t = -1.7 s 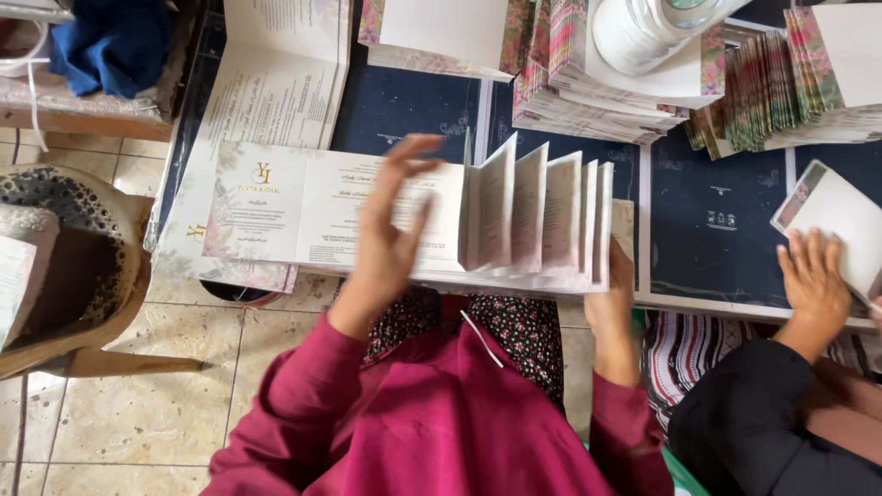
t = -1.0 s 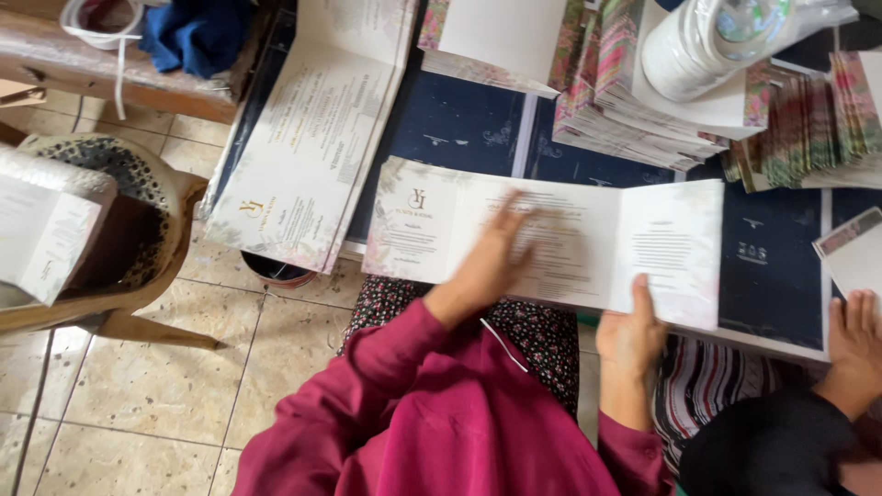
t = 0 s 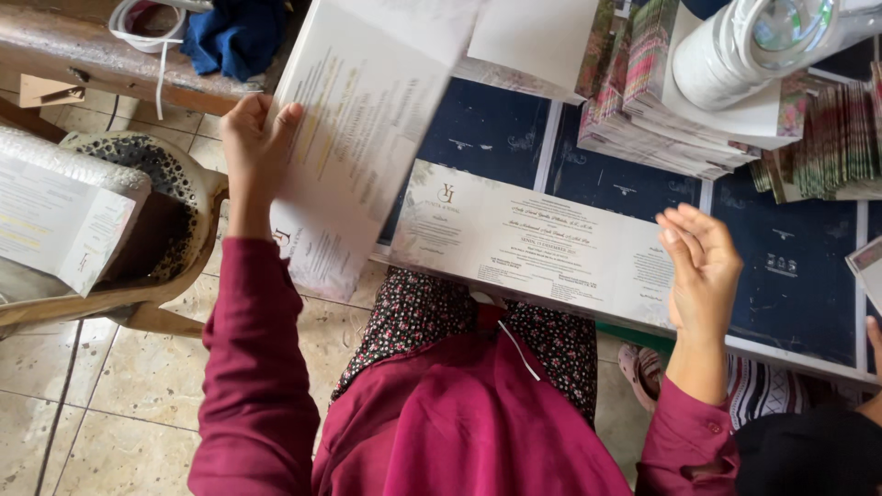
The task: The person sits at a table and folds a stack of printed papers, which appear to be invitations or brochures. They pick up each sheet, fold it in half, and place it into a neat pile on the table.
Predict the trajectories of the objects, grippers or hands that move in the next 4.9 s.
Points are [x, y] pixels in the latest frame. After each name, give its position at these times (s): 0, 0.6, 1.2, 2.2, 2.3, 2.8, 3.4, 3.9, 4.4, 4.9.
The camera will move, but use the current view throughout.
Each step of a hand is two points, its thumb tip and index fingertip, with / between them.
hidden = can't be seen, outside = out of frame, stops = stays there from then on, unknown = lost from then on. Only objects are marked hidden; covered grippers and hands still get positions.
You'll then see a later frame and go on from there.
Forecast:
stack of white floral invitations: [369, 117] [346, 133] stops
left hand: [306, 100]/[284, 128] [473, 173]/[458, 135] [610, 290]/[631, 255] [606, 285]/[627, 255] [606, 285]/[626, 255] [603, 281]/[627, 254] [580, 215]/[603, 202] [623, 277]/[642, 271] [605, 276]/[624, 261] [598, 270]/[621, 255]
right hand: [671, 238]/[681, 218] [649, 280]/[696, 279] [649, 280]/[698, 278] [666, 283]/[699, 279] [670, 285]/[701, 280] [802, 277]/[714, 231] [605, 233]/[621, 199] [650, 268]/[699, 272] [719, 280]/[717, 266] [644, 247]/[627, 205]

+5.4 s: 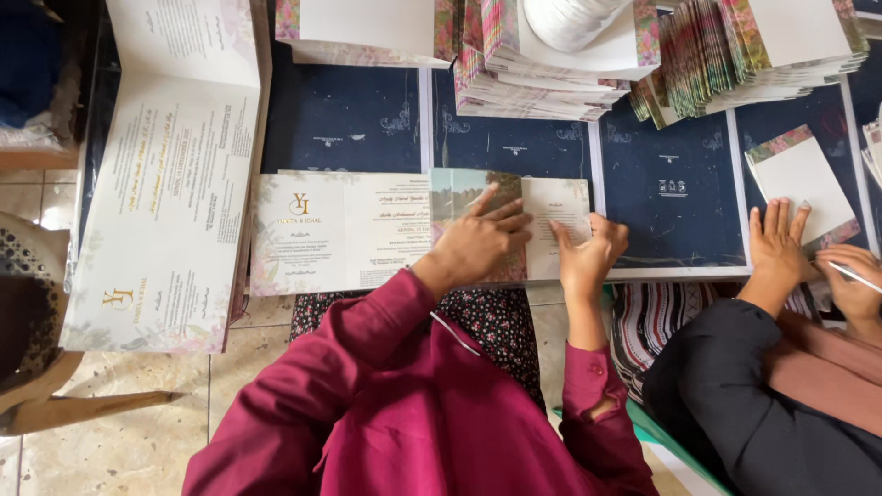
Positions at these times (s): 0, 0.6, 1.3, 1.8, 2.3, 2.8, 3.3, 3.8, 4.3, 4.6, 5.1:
stack of white floral invitations: [420, 231] [427, 232] [425, 227] [421, 232] [439, 231] [433, 231] [438, 226] [436, 225] stops
left hand: [515, 250]/[535, 246] [509, 254]/[517, 242] [442, 197]/[452, 152] [506, 249]/[521, 209] [545, 258]/[564, 238] [535, 254]/[541, 233] [530, 250]/[545, 228] [524, 245]/[540, 222] [527, 246]/[551, 237] [544, 252]/[556, 238] [530, 254]/[545, 228]
right hand: [547, 230]/[591, 218] [614, 233]/[609, 213] [472, 223]/[487, 181] [560, 229]/[598, 224] [583, 232]/[620, 231] [585, 236]/[619, 227] [674, 215]/[605, 168] [524, 206]/[529, 165] [568, 224]/[616, 205] [565, 225]/[616, 217] [683, 222]/[617, 187]

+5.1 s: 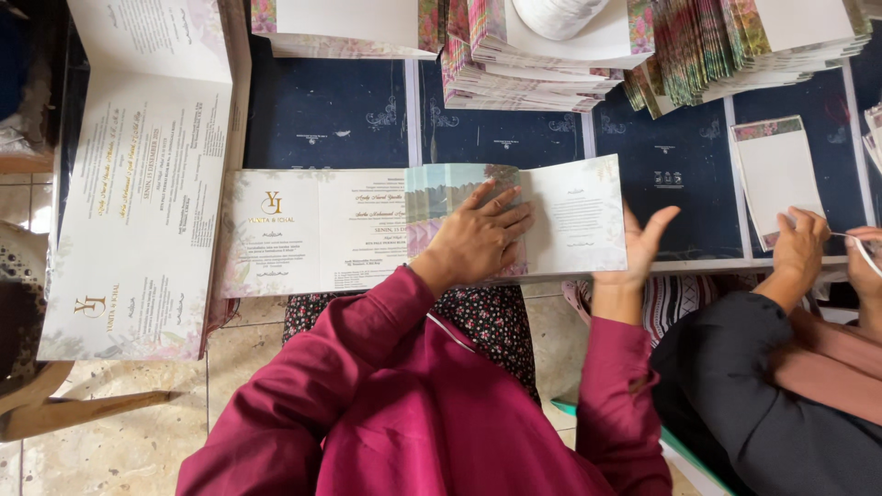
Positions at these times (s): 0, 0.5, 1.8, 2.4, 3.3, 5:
stack of white floral invitations: [146, 165] [146, 165] [146, 165] [146, 165] [146, 165] [4, 358]
stack of white floral invitations: [416, 227] [413, 228] [413, 225] [400, 238] [468, 226] [459, 241]
left hand: [519, 254]/[534, 226] [485, 200]/[489, 169] [521, 262]/[532, 245] [440, 240]/[455, 217] [96, 299]/outside outside
right hand: [676, 220]/[608, 183] [504, 207]/[517, 168] [636, 203]/[574, 168] [576, 233]/[570, 200] [559, 263]/[584, 235] [406, 294]/[384, 293]

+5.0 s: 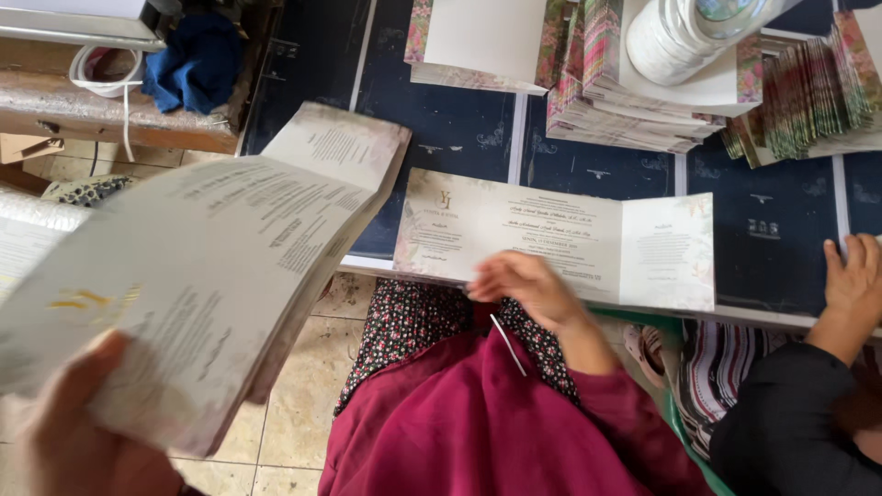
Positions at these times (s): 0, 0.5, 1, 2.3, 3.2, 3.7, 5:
stack of white floral invitations: [207, 269] [369, 276] [485, 281] [558, 250] [555, 217] [552, 224] [671, 144]
right hand: [500, 280]/[478, 279] [581, 209]/[539, 218] [758, 312]/[774, 296] [703, 302]/[728, 267] [704, 269]/[754, 236] [687, 275]/[727, 255] [676, 298]/[670, 268]

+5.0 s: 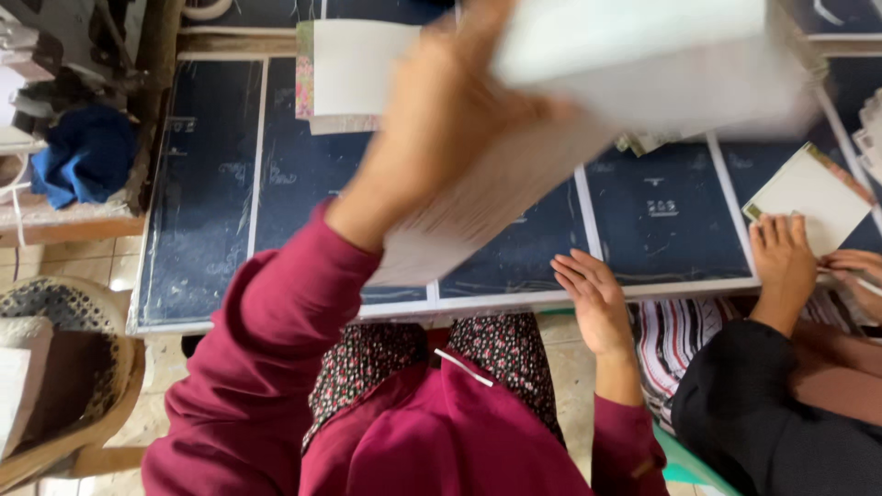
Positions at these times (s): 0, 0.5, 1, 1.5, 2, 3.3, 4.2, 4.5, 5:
stack of white floral invitations: [531, 152] [384, 219] [424, 270] [423, 268] [420, 267] [416, 258] [411, 268] [399, 271] [400, 264]
left hand: [568, 116]/outside [296, 247]/[258, 233] [327, 337]/[334, 339] [294, 300]/[272, 267] [403, 258]/[409, 219] [483, 282]/[501, 255] [498, 275]/[515, 262] [480, 278]/[488, 263] [486, 285]/[504, 254]
right hand: [582, 287]/[575, 260] [540, 296]/[543, 264] [556, 285]/[546, 274] [557, 282]/[575, 271] [547, 285]/[581, 270] [608, 227]/[536, 204] [528, 264]/[574, 244] [533, 265]/[572, 250] [616, 222]/[543, 203]

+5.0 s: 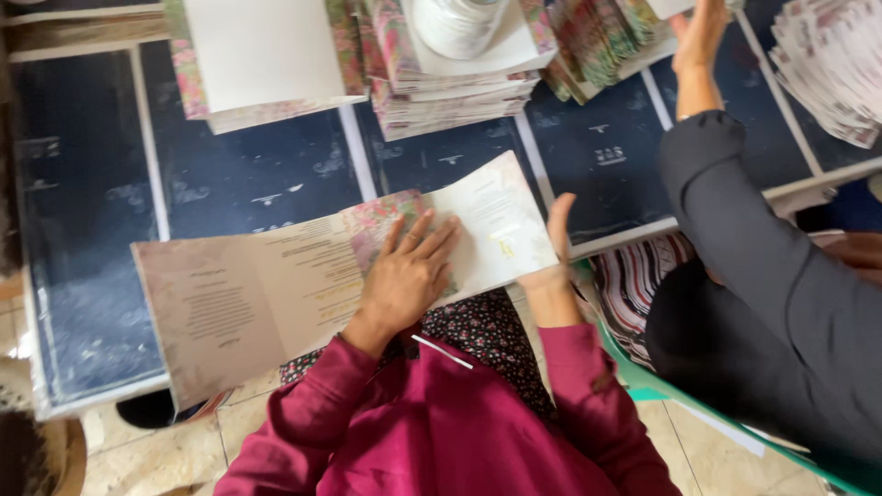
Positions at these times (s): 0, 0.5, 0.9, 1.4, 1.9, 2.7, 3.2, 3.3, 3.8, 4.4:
stack of white floral invitations: [351, 276] [349, 272] [338, 285] [345, 281] [335, 283] [336, 286] [325, 287] [327, 286] [316, 287] [318, 285]
left hand: [449, 277]/[461, 241] [400, 231]/[399, 198] [460, 272]/[473, 256] [449, 273]/[455, 247] [444, 271]/[453, 241] [466, 268]/[467, 258] [445, 278]/[454, 248] [445, 278]/[455, 246] [426, 270]/[437, 249] [463, 272]/[466, 253]
right hand: [573, 191]/[494, 180] [415, 257]/[421, 202] [493, 234]/[531, 201] [503, 241]/[529, 214] [498, 206]/[442, 205] [489, 234]/[527, 216] [528, 228]/[526, 205] [595, 206]/[519, 189] [419, 250]/[417, 198] [485, 235]/[524, 211]

